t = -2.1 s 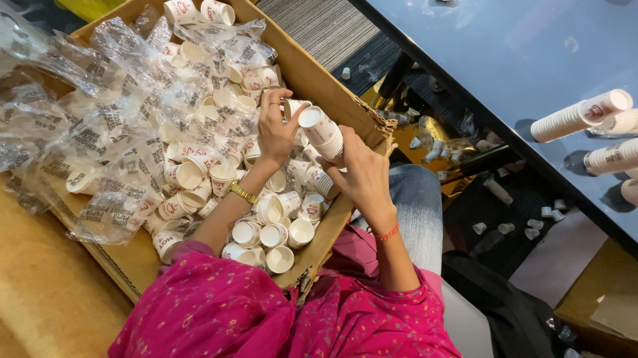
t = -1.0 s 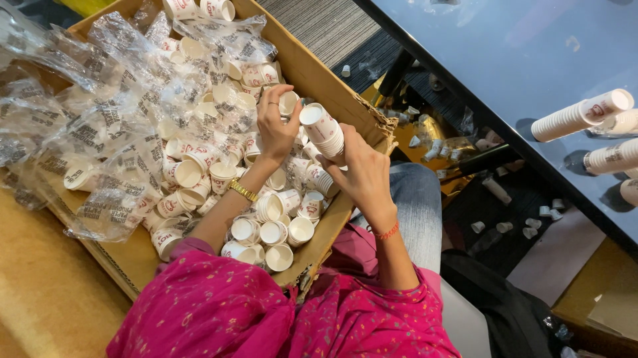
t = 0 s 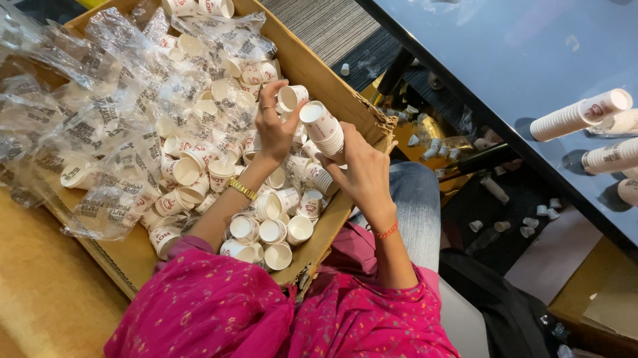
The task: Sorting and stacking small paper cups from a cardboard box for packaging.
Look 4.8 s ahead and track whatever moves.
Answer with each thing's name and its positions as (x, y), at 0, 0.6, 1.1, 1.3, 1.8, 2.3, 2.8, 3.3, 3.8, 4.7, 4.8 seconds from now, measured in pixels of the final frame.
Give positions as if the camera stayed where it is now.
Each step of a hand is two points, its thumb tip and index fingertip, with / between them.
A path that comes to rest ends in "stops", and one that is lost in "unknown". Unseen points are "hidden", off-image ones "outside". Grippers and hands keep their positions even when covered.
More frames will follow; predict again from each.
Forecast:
tall stack of white paper cups: (323, 128) (323, 135) (323, 141) (322, 136) (323, 122) (325, 120) (326, 119) (323, 119) (324, 125) (332, 116) (331, 115)
white paper cup with red print: (292, 97) (294, 102) (301, 107) (310, 114) (314, 110) (318, 109) (318, 107) (315, 106) (315, 111) hidden hidden
white paper cup with red print: hidden hidden hidden hidden hidden hidden (271, 91) (284, 57) (303, 74) (327, 96) (327, 94)
left hand: (304, 102)/(283, 82) (310, 118)/(297, 107) (325, 129)/(327, 128) (314, 124)/(323, 127) (290, 103)/(286, 80) (306, 126)/(283, 94) (294, 101)/(288, 92) (260, 67)/(272, 43) (298, 92)/(306, 73) (302, 124)/(300, 113) (302, 129)/(300, 119)
right hand: (319, 155)/(336, 125) (320, 166)/(339, 141) (319, 170)/(341, 147) (322, 171)/(342, 146) (327, 152)/(341, 120) (327, 149)/(343, 116) (327, 148)/(345, 116) (328, 152)/(344, 117) (321, 156)/(341, 129) (319, 149)/(344, 123) (321, 149)/(344, 123)

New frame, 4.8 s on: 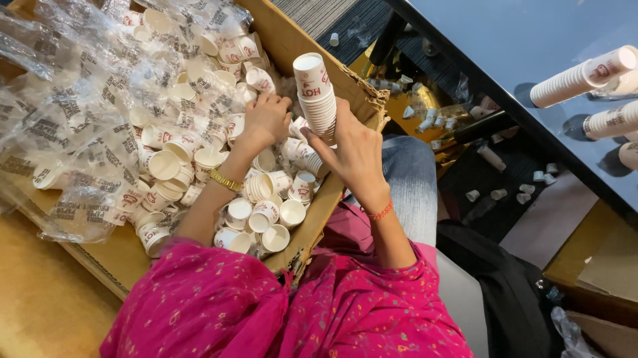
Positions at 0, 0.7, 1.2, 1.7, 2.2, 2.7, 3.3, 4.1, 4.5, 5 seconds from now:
tall stack of white paper cups: (317, 96) (316, 98) (312, 97) (311, 100) (316, 112) (312, 127) (317, 105) (310, 106) stops
white paper cup with red print: (260, 81) (257, 77) (269, 74) (281, 58) (304, 86) (306, 121) (313, 90) (304, 89) stops
left hand: (290, 114)/(288, 102) (269, 114)/(272, 92) (275, 71)/(262, 59) (284, 70)/(269, 54) (320, 71)/(308, 68) (295, 122)/(299, 95) (240, 101)/(249, 79) (243, 145)/(247, 138) (250, 191)/(263, 168) (261, 199)/(252, 176)
right hand: (308, 132)/(331, 104) (307, 133)/(329, 101) (308, 134)/(327, 102) (304, 138)/(325, 110) (303, 142)/(326, 115) (303, 145)/(320, 115) (300, 136)/(328, 107) (299, 139)/(323, 106) stops

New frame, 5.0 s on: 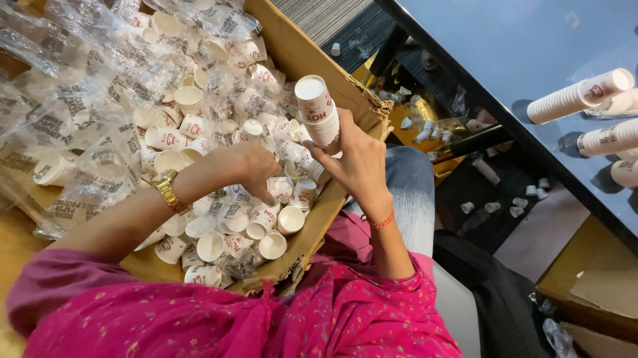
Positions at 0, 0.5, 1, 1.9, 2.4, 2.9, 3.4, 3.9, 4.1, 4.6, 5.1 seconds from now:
white paper cup with red print: (313, 94) (310, 96) (314, 95) (315, 94) (314, 95) (314, 95) (315, 94) (311, 96) (301, 103) hidden hidden
white paper cup with red print: hidden (278, 156) (276, 128) (276, 90) (266, 76) (271, 75) (264, 73) (276, 51) (287, 51) (285, 79) (302, 97)
left hand: (266, 201)/(258, 178) (274, 171)/(265, 145) (278, 149)/(277, 110) (289, 99)/(280, 70) (272, 86)/(274, 62) (275, 82)/(272, 62) (285, 83)/(269, 57) (286, 63)/(254, 32) (296, 74)/(289, 28) (298, 92)/(283, 59) (300, 105)/(302, 59)

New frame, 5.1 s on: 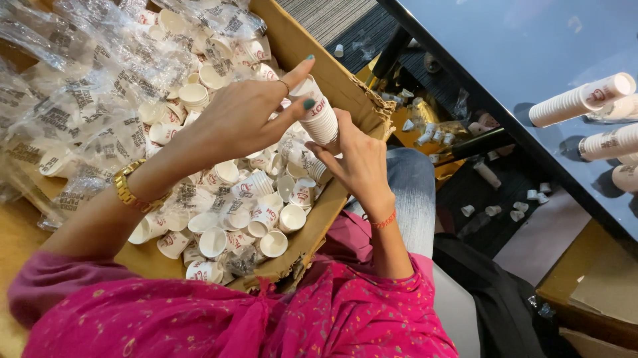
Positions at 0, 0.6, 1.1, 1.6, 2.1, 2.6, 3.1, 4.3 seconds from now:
tall stack of white paper cups: (318, 114) (322, 99) (319, 101) (323, 109) (316, 114) (328, 95) (354, 93) (385, 107)
white paper cup with red print: (304, 94) (316, 77) (312, 80) (317, 90) hidden hidden hidden hidden
few nested white paper cups with red print: hidden hidden (277, 69) (290, 57) (296, 75) (269, 31) (308, 135) hidden
left hand: (302, 102)/(304, 56) (251, 133)/(267, 124) (263, 71)/(255, 65) (270, 58)/(279, 28) (285, 81)/(291, 43) (268, 36)/(269, 6) (309, 151)/(322, 129) (296, 163)/(303, 143)
right hand: (308, 143)/(330, 113) (311, 138)/(337, 107) (312, 140)/(337, 108) (312, 140)/(336, 107) (310, 143)/(332, 109) (313, 137)/(344, 105) (316, 129)/(353, 103) (342, 141)/(381, 111)

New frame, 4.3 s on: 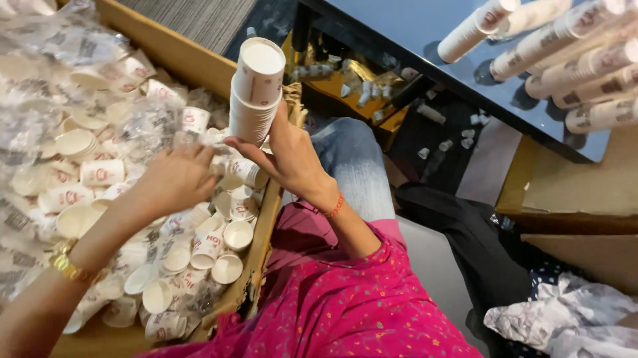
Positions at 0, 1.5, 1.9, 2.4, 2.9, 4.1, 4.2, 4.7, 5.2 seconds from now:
tall stack of white paper cups: (255, 94) (408, 8) stops
white paper cup with red print: hidden (217, 191) (208, 133) (224, 132) (227, 136) (205, 152) (204, 151) (213, 153) (217, 144)
white paper cup with red HOT print: hidden hidden hidden hidden (197, 222) (174, 150) (174, 151) (178, 151) (183, 136)
left hand: (215, 178)/(214, 154) (221, 204)/(209, 180) (211, 154)/(200, 125) (208, 209)/(193, 189) (193, 240)/(195, 205) (184, 164)/(162, 126) (186, 168)/(159, 123) (171, 167)/(167, 127) (144, 155)/(143, 117)
right hand: (235, 143)/(262, 98) (350, 76)/(359, 64) (251, 135)/(254, 108) (217, 147)/(221, 108) (223, 152)/(226, 114) (189, 163)/(182, 131) (188, 170)/(173, 131) (190, 173)/(185, 127) (194, 157)/(201, 119)

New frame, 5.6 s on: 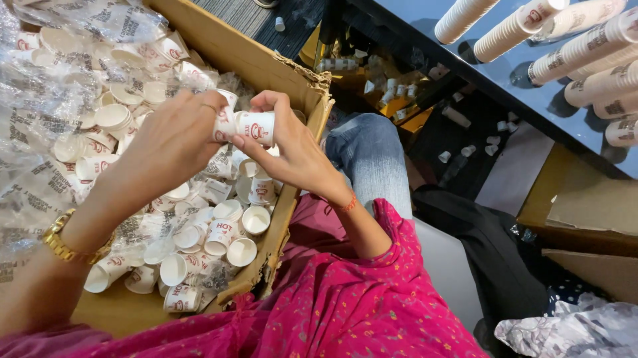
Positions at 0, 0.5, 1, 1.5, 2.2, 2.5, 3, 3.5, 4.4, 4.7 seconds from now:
white paper cup with red print: (257, 128) (252, 132) (257, 141) (257, 139) (257, 139) (259, 140) (261, 140) (260, 124) (256, 139) (257, 136)
white paper cup with red print: hidden hidden hidden hidden (232, 120) (233, 116) (226, 94) (241, 120) (245, 139) hidden
left hand: (214, 135)/(214, 105) (234, 147)/(229, 109) (243, 164)/(235, 129) (243, 155)/(235, 142) (229, 134)/(228, 124) (230, 131)/(228, 122) (228, 107)/(217, 101) (244, 139)/(246, 93) (221, 167)/(226, 129) (242, 152)/(244, 118)
right hand: (241, 141)/(261, 102) (235, 150)/(250, 106) (245, 151)/(250, 119) (254, 153)/(253, 123) (249, 154)/(251, 124) (249, 154)/(251, 124) (249, 150)/(253, 123) (248, 136)/(263, 105) (254, 152)/(264, 122) (262, 154)/(262, 127)

